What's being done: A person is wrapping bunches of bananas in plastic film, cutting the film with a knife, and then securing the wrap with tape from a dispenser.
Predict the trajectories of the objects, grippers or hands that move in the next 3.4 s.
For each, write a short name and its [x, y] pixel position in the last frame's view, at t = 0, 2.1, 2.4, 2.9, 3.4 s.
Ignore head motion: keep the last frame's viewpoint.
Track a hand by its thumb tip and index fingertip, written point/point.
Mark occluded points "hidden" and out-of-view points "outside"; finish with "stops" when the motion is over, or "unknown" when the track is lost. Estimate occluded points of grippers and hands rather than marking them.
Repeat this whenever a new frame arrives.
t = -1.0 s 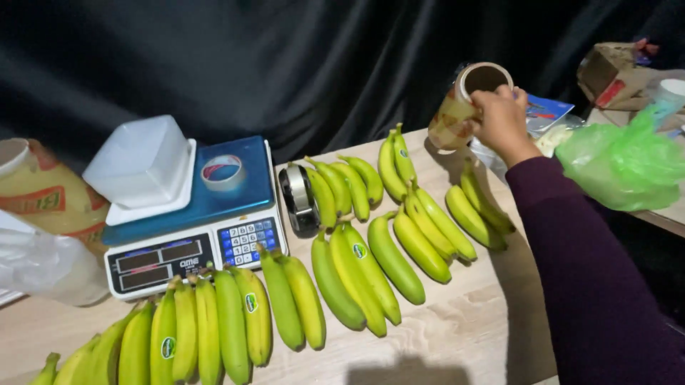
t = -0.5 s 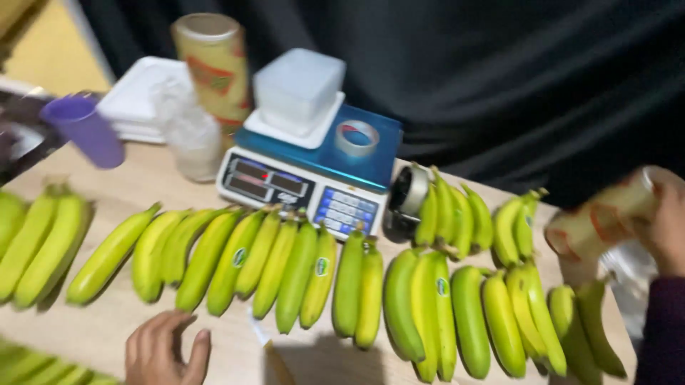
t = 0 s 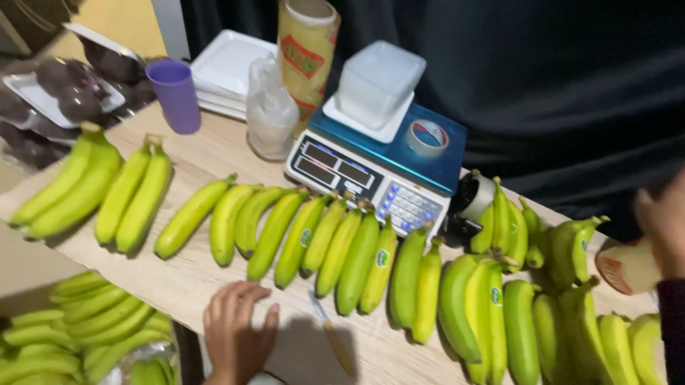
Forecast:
roll of plastic film: [305, 59] [450, 358] outside outside outside
left hand: [273, 308]/[267, 293] outside outside outside [293, 381]/[309, 356]
right hand: [640, 190]/[677, 153] outside outside outside outside

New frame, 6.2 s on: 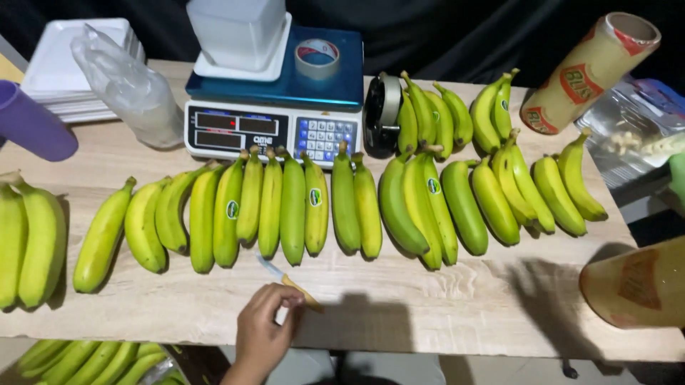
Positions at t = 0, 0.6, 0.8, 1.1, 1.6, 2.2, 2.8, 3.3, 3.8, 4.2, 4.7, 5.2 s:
yellow-green banana: [368, 210] [368, 210] [368, 210] [371, 194] [350, 229] [281, 315] [290, 321] [299, 317] [374, 214] [373, 211] [375, 209] [396, 196]
curved green banana: [345, 203] [345, 203] [345, 203] [348, 196] [323, 243] [266, 345] [261, 343] [284, 344] [341, 240] [343, 225] [347, 224] [361, 230]
long green banana: [397, 209] [397, 209] [397, 209] [397, 209] [397, 209] [397, 209] [397, 209] [397, 209] [397, 209] [397, 209] [397, 209] [436, 187]
left hand: [295, 300]/[301, 302] [302, 308]/[301, 302] [308, 308]/[306, 309] [311, 309]/[309, 312] [263, 315]/[271, 273] [244, 326]/[269, 278] [225, 329]/[270, 272] [257, 321]/[289, 284] [346, 210]/[330, 181] [353, 198]/[341, 176] [344, 201]/[342, 176] [359, 206]/[363, 207]
right hand: [582, 211]/[608, 172] [383, 225]/[384, 196] [339, 278]/[343, 229] [353, 249]/[340, 223] [352, 293]/[348, 271] outside/[297, 343] [401, 259]/[402, 221] [321, 376]/[293, 335] [384, 263]/[379, 240] [377, 248]/[375, 230] [392, 244]/[381, 228] [432, 230]/[410, 225]

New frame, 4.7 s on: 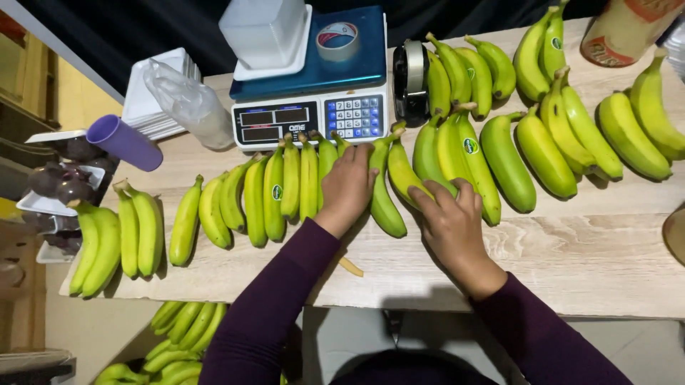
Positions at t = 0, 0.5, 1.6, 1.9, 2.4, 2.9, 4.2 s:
yellow-green banana: [405, 174] [413, 155] [381, 290] [371, 292] [371, 290] [374, 291] [423, 310]
long green banana: [429, 156] [458, 142] [380, 260] [378, 264] [382, 262] [382, 263] [418, 266]
black tape dispenser: [410, 82] [410, 82] [409, 80] [411, 73] [409, 67] [455, 23] [554, 253]
left hand: [375, 170]/[371, 147] [381, 170]/[389, 172] [365, 284]/[336, 248] [366, 288]/[329, 247] [369, 284]/[333, 239] [370, 285]/[333, 240] [405, 280]/[360, 236]
right hand: [425, 206]/[412, 191] [452, 183]/[429, 181] [395, 120]/[415, 104] [402, 104]/[424, 95] [404, 91]/[417, 86] [453, 45]/[478, 35] [603, 319]/[678, 323]

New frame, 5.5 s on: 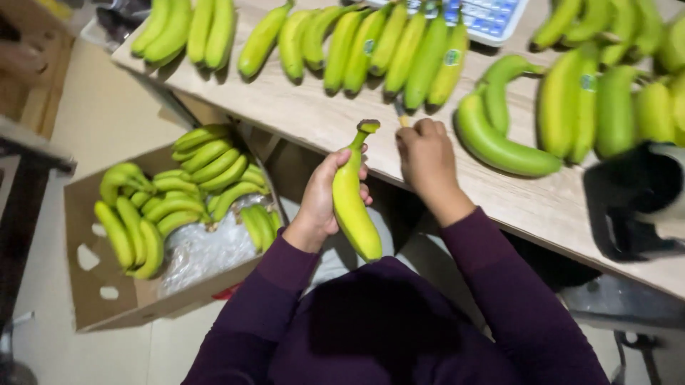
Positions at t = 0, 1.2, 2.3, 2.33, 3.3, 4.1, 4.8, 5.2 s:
yellow-green banana: [353, 203] [200, 211] [188, 219] [190, 219] [180, 218] [161, 260] [286, 207] [465, 200]
long green banana: [499, 148] [499, 148] [499, 148] [499, 148] [499, 148] [499, 148] [499, 148] [488, 160]
small knife with yellow handle: [402, 114] [228, 185] [214, 191] [214, 190] [212, 194] [200, 203] [385, 141] [385, 141]
left hand: [347, 151]/[365, 149] [212, 196]/[207, 190] [203, 207]/[195, 198] [203, 206]/[195, 198] [194, 206]/[186, 196] [104, 233]/[121, 227] [263, 185]/[270, 160] [444, 172]/[442, 139]
right hand: [401, 142]/[400, 139] [232, 188]/[215, 167] [223, 194]/[216, 181] [223, 193]/[216, 180] [217, 191]/[204, 181] [198, 201]/[205, 196] [461, 163]/[464, 140] [519, 206]/[530, 177]

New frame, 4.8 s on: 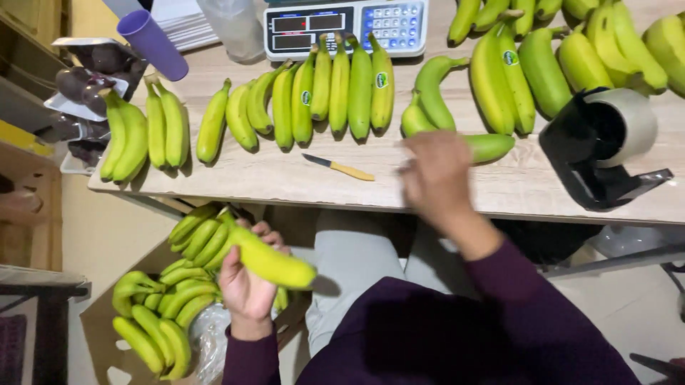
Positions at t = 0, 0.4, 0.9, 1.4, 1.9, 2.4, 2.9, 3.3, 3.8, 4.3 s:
yellow-green banana: [268, 262] [431, 195] [447, 187] [458, 181] [465, 199] [464, 206] [463, 205] [467, 204] [460, 225] [542, 253]
long green banana: [471, 147] [442, 149] [444, 158] [436, 155] [448, 173] [448, 182] [454, 181] [459, 182] [451, 202] [541, 231]
black tape dispenser: [599, 148] [599, 148] [599, 148] [599, 148] [599, 148] [599, 148] [599, 148] [588, 149] [548, 169] [566, 144]
left hand: [238, 251]/[239, 224] [401, 177]/[391, 147] [420, 176]/[403, 147] [422, 173]/[404, 142] [442, 207]/[402, 135] [445, 229]/[418, 150] [444, 220]/[412, 157] [450, 217]/[422, 158] [439, 239]/[411, 177] [510, 262]/[498, 185]
right hand: [412, 164]/[404, 144] [486, 181]/[483, 152] [502, 190]/[484, 166] [507, 208]/[484, 167] [481, 218]/[490, 190] [482, 227]/[490, 196] [522, 222]/[561, 194] [583, 189]/[621, 170] [531, 209]/[569, 188] [599, 194]/[584, 174]

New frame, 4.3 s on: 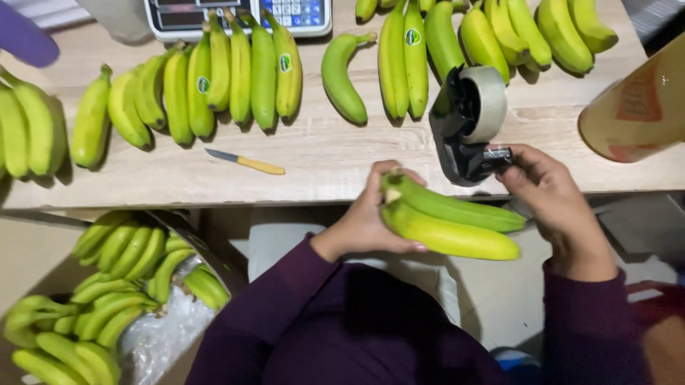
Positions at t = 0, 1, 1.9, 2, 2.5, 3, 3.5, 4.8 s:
yellow-green banana: [447, 236] [503, 220] [478, 182] [477, 182] [514, 204] [506, 204] [493, 231] [521, 229]
long green banana: [455, 210] [494, 192] [461, 155] [460, 155] [519, 188] [513, 184] [503, 210] [525, 206]
black tape dispenser: [469, 123] [474, 119] [494, 127] stops
left hand: [421, 248]/[405, 170] [493, 230]/[460, 149] [513, 211]/[461, 143] [505, 210]/[460, 143] [514, 208]/[461, 146] [495, 217]/[443, 147] [471, 244]/[444, 168] [491, 235]/[450, 159]
right hand: [500, 171]/[490, 151] [508, 138]/[511, 147] [526, 166]/[509, 165] [532, 170]/[514, 172] [526, 272]/[509, 276] [523, 355]/[508, 332] [501, 381]/[487, 351] [472, 249]/[473, 257]

